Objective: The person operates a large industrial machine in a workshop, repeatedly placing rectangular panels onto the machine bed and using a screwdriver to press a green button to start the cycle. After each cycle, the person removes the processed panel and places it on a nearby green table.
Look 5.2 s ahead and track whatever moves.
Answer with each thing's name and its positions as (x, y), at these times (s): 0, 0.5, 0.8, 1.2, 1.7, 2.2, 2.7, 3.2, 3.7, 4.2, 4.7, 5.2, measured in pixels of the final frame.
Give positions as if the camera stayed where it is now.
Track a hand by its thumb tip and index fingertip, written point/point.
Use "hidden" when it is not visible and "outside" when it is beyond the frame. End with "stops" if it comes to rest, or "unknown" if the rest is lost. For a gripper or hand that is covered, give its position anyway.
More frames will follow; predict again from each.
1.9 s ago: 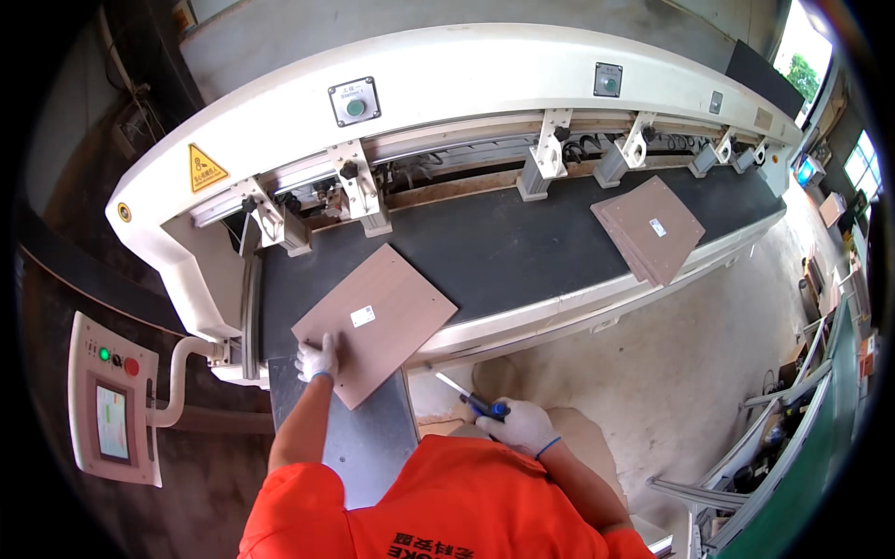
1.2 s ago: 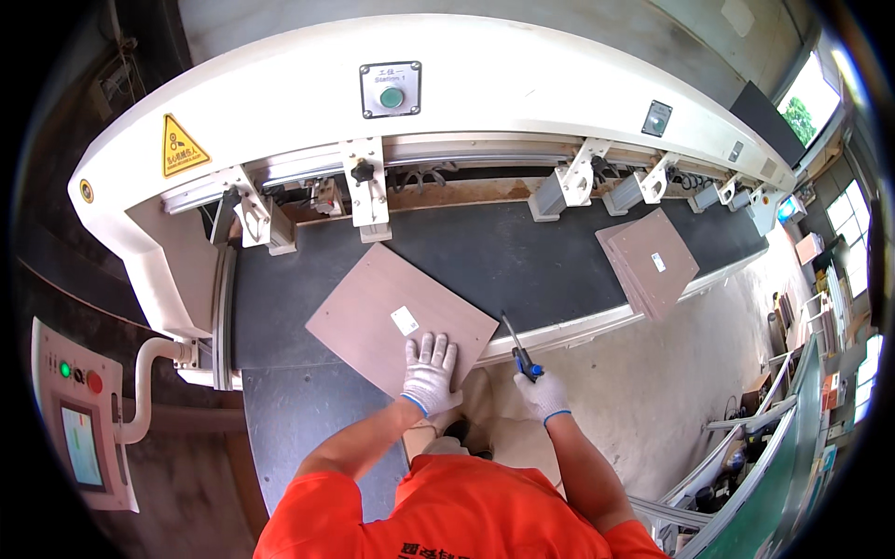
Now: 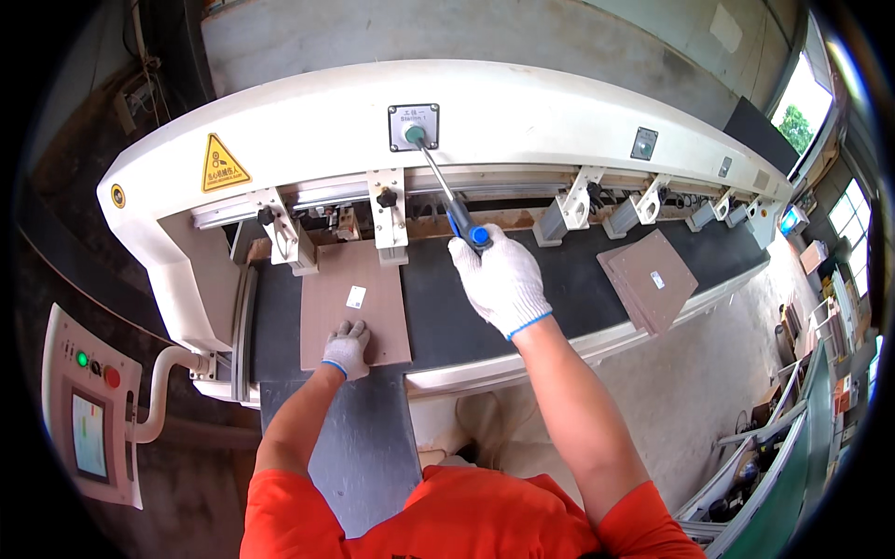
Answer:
brown panel with white label: (354, 302) (401, 327) (415, 339) hidden hidden hidden hidden hidden hidden hidden (403, 331) (393, 304)
blue and black air blow gun: (464, 225) (560, 426) (528, 490) (514, 484) hidden hidden hidden hidden (507, 474) (508, 485) (523, 486) (555, 461)
left hand: (361, 364)/(366, 332) (360, 364)/(358, 329) (393, 343)/(360, 319) (407, 334)/(375, 308) (421, 333)/(395, 305) (424, 335)/(402, 311) (422, 335)/(402, 313) (419, 339)/(404, 317) (404, 341)/(391, 320) (405, 334)/(381, 317) (361, 327)/(327, 315) (330, 323)/(296, 322)
right hand: (457, 240)/(478, 249) (550, 430)/(550, 442) (525, 509)/(524, 506) (495, 502)/(496, 493) (491, 485)/(492, 473) (493, 488)/(494, 476) (496, 493)/(497, 481) (499, 494)/(502, 483) (497, 494)/(501, 482) (504, 504)/(509, 491) (517, 500)/(521, 486) (543, 474)/(548, 472)

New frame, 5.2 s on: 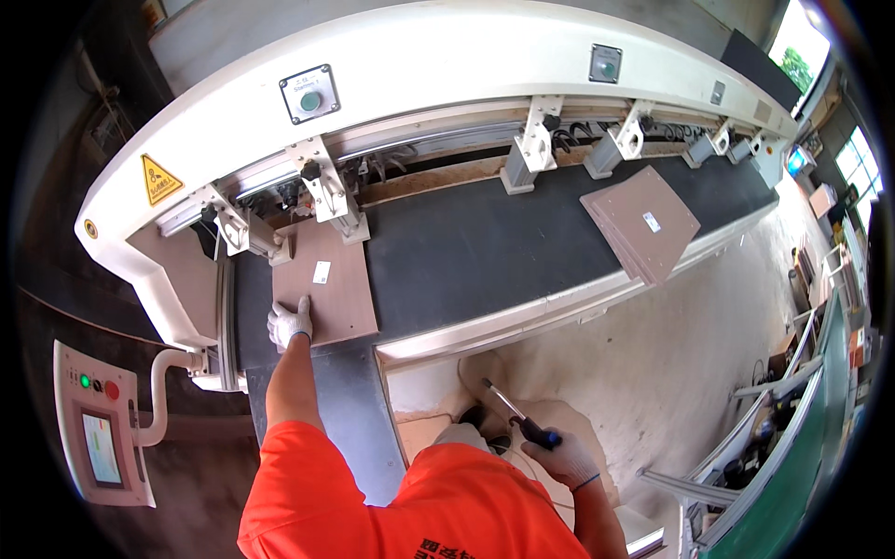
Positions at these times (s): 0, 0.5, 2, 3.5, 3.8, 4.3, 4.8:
brown panel with white label: (323, 279) (323, 278) (643, 235) (652, 220) stops
brown panel with white label: hidden hidden hidden hidden outside outside (417, 429)
blue and black air blow gun: (537, 433) (545, 383) (671, 273) outside outside (583, 448) (610, 396)
left hand: (306, 300)/(275, 304) (306, 301)/(276, 306) (599, 240)/(588, 226) outside outside outside (380, 411)/(376, 398)
right hand: (521, 449)/(532, 445) (535, 398)/(543, 401) (666, 274)/(664, 281) outside outside (571, 460)/(578, 461) (599, 407)/(601, 410)

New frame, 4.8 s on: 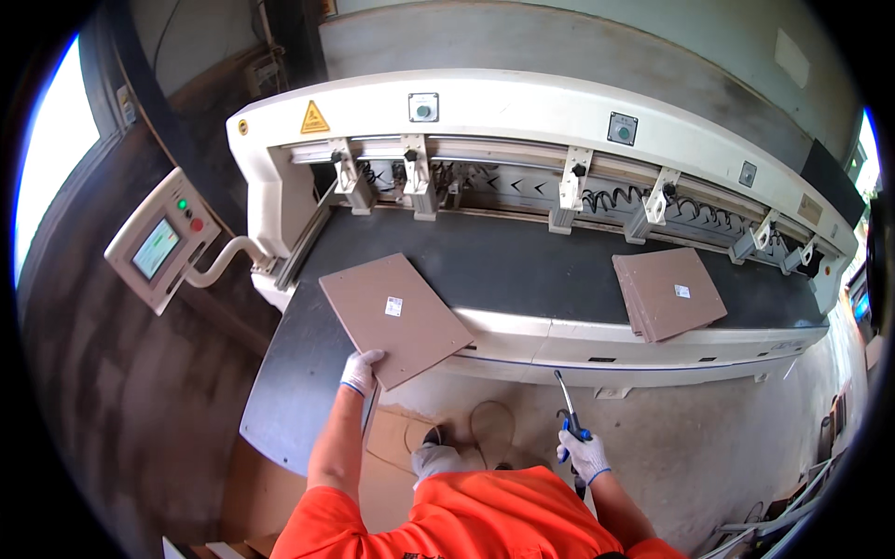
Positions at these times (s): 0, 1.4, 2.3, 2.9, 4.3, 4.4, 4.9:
blue and black air blow gun: (575, 426) (447, 203) (467, 415) (465, 439) (465, 421) (462, 414) (453, 383)
right hand: (561, 432)/(562, 439) (431, 206)/(450, 217) (452, 424)/(460, 429) (449, 441)/(463, 443) (437, 417)/(449, 420) (434, 416)/(446, 417) (433, 391)/(446, 392)

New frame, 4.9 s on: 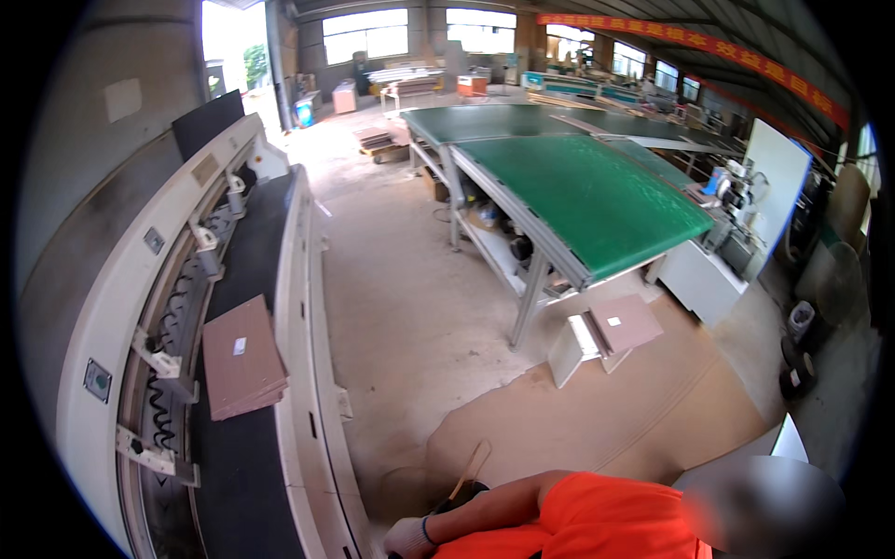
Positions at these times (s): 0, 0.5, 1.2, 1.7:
blue and black air blow gun: outside outside outside (367, 557)
right hand: outside outside outside outside/(382, 554)

